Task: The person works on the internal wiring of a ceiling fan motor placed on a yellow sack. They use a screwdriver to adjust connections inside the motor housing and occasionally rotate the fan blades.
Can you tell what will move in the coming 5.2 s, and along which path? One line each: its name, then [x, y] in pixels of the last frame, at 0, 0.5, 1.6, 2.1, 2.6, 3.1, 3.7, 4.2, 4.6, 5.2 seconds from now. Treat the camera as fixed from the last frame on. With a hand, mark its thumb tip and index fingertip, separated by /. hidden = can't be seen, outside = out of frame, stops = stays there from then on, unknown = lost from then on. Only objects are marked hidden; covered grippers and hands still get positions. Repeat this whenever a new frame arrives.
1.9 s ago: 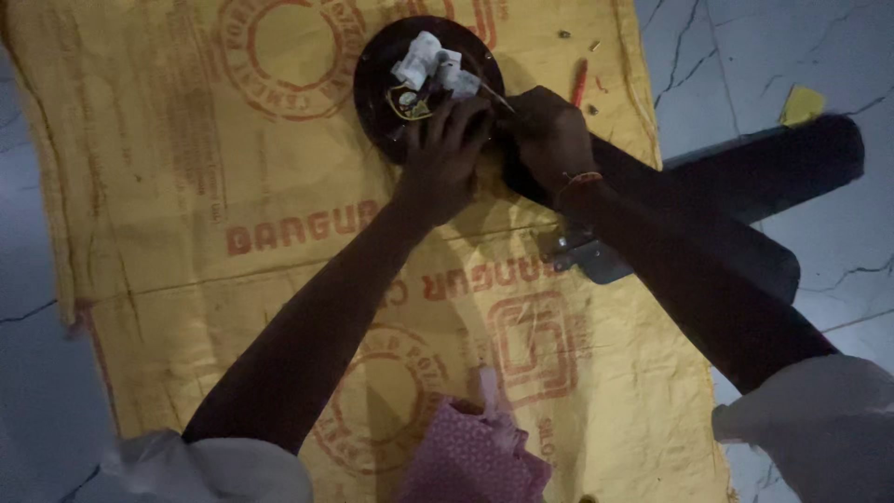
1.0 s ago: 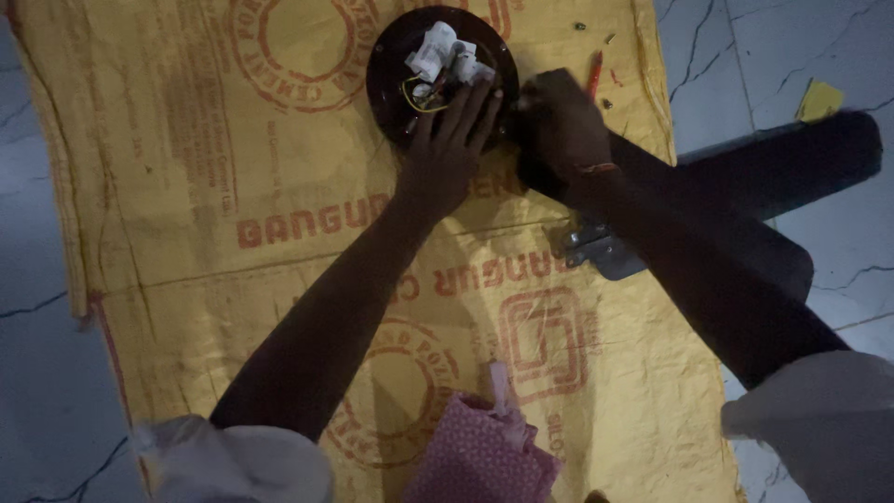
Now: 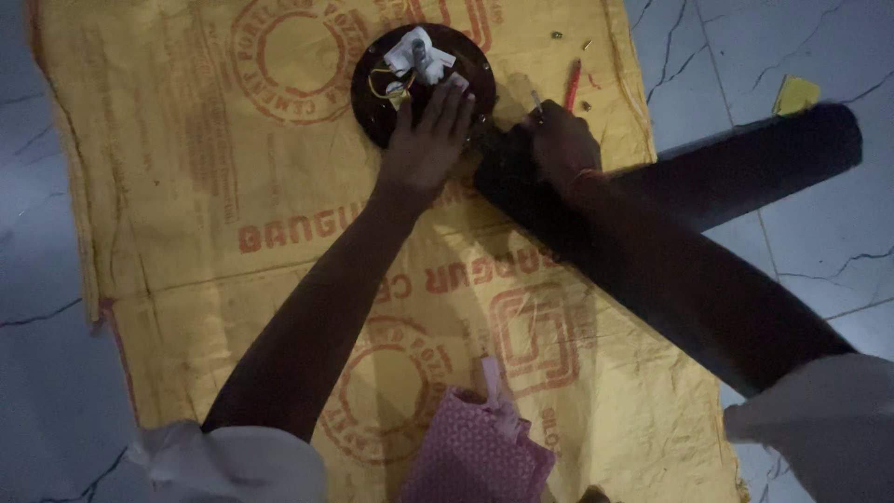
dark fan blade: [622, 258] [624, 245] [610, 261] [586, 279] [584, 302] [596, 314] [605, 309] [597, 309] stops
metal-shaft screwdriver: [536, 101] [519, 94] [508, 94] [511, 106] [511, 115] [538, 130] [515, 123] [510, 127] [508, 126] [499, 114]
left hand: [451, 140]/[463, 94] [445, 150]/[477, 95] [465, 149]/[472, 91] [462, 149]/[477, 90] [460, 131]/[477, 90] [453, 155]/[474, 111] [454, 186]/[468, 143] [447, 189]/[470, 151] [460, 176]/[480, 134] [461, 157]/[446, 147]
right hand: [527, 123]/[534, 127] [523, 121]/[533, 116] [512, 123]/[526, 118] [514, 132]/[523, 128] [513, 136]/[524, 135] [535, 139]/[555, 134] [523, 131]/[528, 119] [519, 128]/[528, 120] [518, 136]/[525, 122] [496, 132]/[500, 106]

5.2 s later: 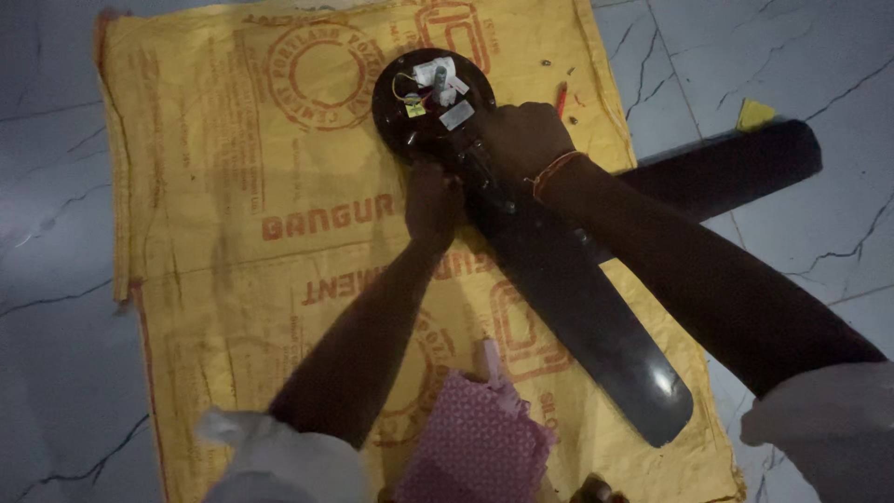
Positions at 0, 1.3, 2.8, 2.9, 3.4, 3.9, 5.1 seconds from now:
round dark ceiling fan motor: [433, 108] [434, 95] [428, 98] [426, 97] [415, 92] [411, 86] [408, 96]
dark fan blade: [580, 298] [587, 295] [582, 299] [580, 298] [577, 288] [591, 280] [606, 255]
metal-shaft screwdriver: [489, 129] [486, 131] [488, 135] [490, 133] [514, 140] [528, 150] [521, 148]
left hand: [458, 174]/[445, 165] [483, 185]/[474, 175] [478, 185]/[468, 164] [476, 182]/[467, 160] [463, 171]/[456, 162] [454, 163]/[447, 150] [477, 166]/[466, 147]
right hand: [486, 144]/[489, 122] [484, 118]/[514, 118] [497, 135]/[507, 123] [496, 137]/[509, 124] [522, 146]/[536, 140] [529, 161]/[544, 150] [532, 157]/[540, 150]

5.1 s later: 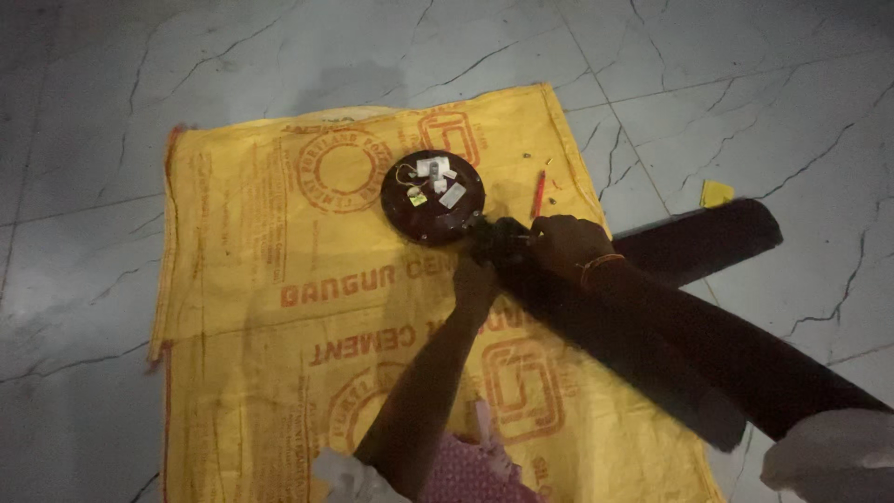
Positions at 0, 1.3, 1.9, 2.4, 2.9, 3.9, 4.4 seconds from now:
dark fan blade: [612, 333] [627, 315] [633, 306] [639, 295] [636, 293] stops
metal-shaft screwdriver: [525, 236] [516, 245] [518, 232] [523, 240] [532, 243] [507, 238] [506, 237]
left hand: [490, 252]/[481, 237] [433, 231]/[428, 235] [435, 239]/[416, 244] [447, 252]/[425, 246] [452, 276]/[461, 231] [462, 263]/[464, 235] [463, 264]/[464, 238]
right hand: [535, 243]/[542, 238] [507, 295]/[527, 214] [522, 291]/[515, 213] [538, 291]/[518, 221] [520, 267]/[519, 225] [504, 262]/[488, 234] [509, 252]/[498, 234]

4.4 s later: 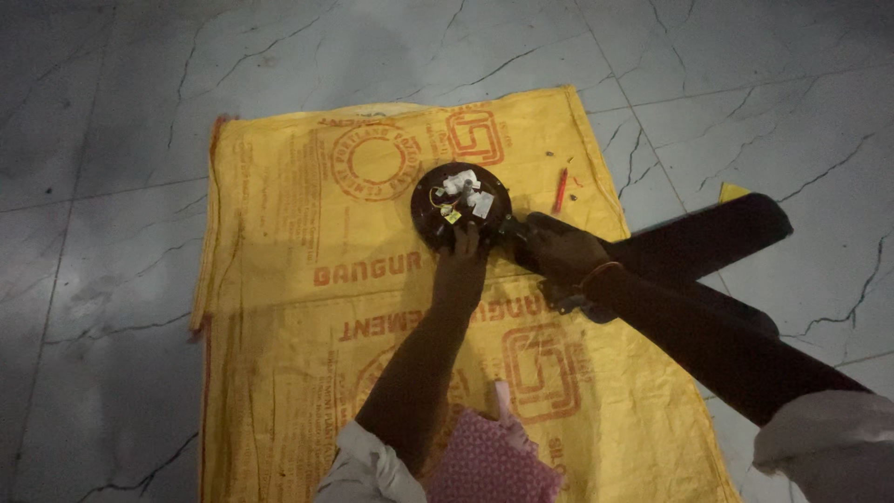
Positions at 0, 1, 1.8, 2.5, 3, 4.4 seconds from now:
right hand: [523, 251]/[514, 234] [527, 251]/[517, 229] [544, 267]/[517, 229] [536, 264]/[508, 234] [510, 244]/[517, 233] [503, 252]/[502, 236]

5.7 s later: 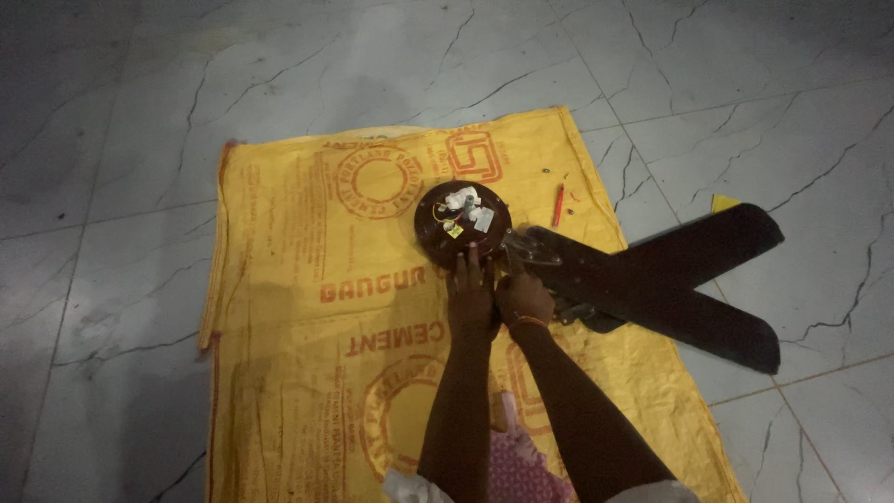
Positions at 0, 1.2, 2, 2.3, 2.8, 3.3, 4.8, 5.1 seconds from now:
metal-shaft screwdriver: [507, 265] [506, 262] [515, 245] [514, 246] [514, 245] [516, 245] [517, 234] [515, 237]
left hand: [496, 289]/[488, 254] [495, 291]/[487, 259] [483, 304]/[484, 257] [483, 302]/[482, 258] [484, 304]/[485, 261] [485, 303]/[485, 261] [492, 311]/[483, 259] [491, 311]/[484, 261]
right hand: [503, 278]/[511, 263] [503, 282]/[509, 257] [513, 257]/[524, 243] [514, 256]/[524, 243] [504, 254]/[522, 253] [507, 253]/[520, 245] [519, 237]/[526, 238] [524, 240]/[529, 244]

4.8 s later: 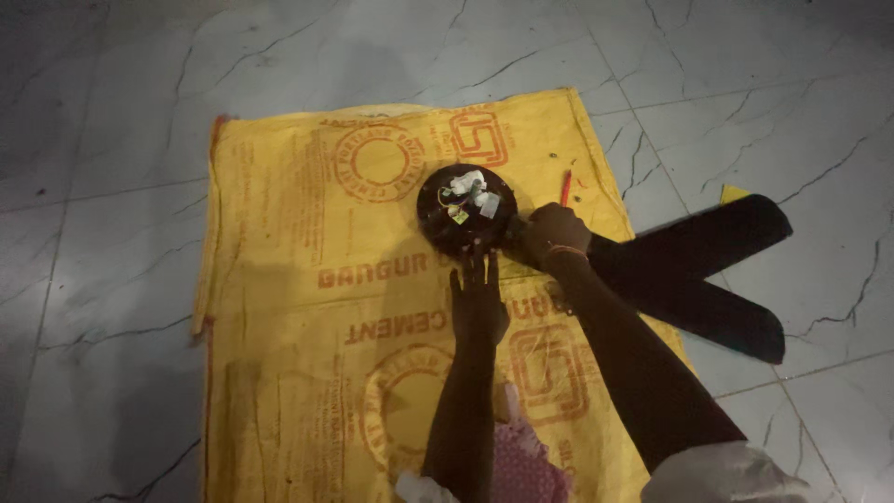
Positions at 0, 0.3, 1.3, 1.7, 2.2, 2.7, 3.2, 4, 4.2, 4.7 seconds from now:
metal-shaft screwdriver: [525, 222] [523, 225] [512, 236] [515, 230] [525, 225] [513, 229] [524, 227] [535, 219] [520, 214] [515, 209]
right hand: [528, 225]/[534, 226] [532, 228]/[537, 233] [517, 244]/[532, 231] [519, 226]/[543, 224] [530, 222]/[541, 226] [514, 245]/[533, 228] [531, 233]/[546, 234] [525, 218]/[531, 214] stops

